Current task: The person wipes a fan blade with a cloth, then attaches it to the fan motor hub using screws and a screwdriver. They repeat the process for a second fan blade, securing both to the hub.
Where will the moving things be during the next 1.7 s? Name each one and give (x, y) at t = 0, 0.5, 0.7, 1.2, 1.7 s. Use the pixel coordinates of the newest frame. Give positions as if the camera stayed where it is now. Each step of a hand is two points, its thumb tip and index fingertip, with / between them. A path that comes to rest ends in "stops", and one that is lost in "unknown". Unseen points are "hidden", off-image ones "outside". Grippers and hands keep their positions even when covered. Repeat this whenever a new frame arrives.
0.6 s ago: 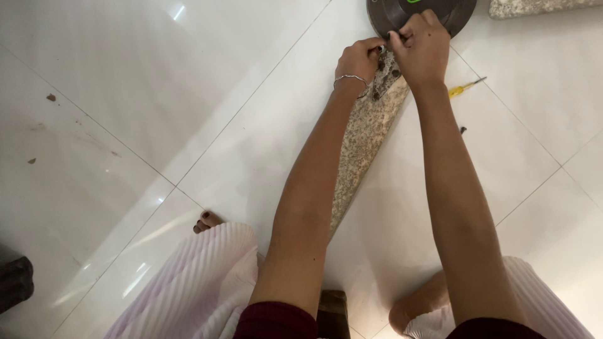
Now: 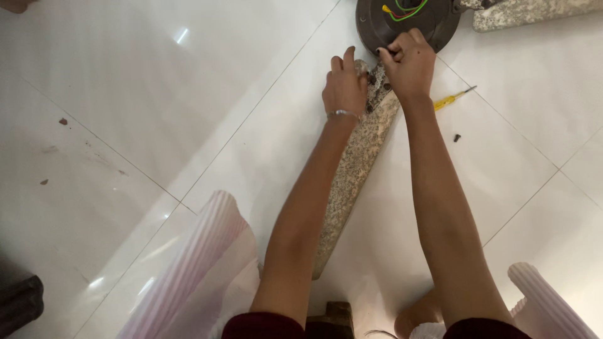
speckled fan blade: (351, 169) (326, 169) (312, 160) (307, 153) (270, 100)
dark fan motor hub with attached blade: (408, 15) (413, 14) (420, 16) (426, 19) (436, 8)
left hand: (367, 81)/(354, 53) (381, 141)/(383, 102) (370, 138)/(379, 100) (363, 130)/(377, 94) (329, 102)/(357, 69)
right hand: (382, 54)/(391, 54) (385, 52)/(397, 44) (392, 55)/(401, 55) (397, 48)/(398, 44) (381, 22)/(395, 23)

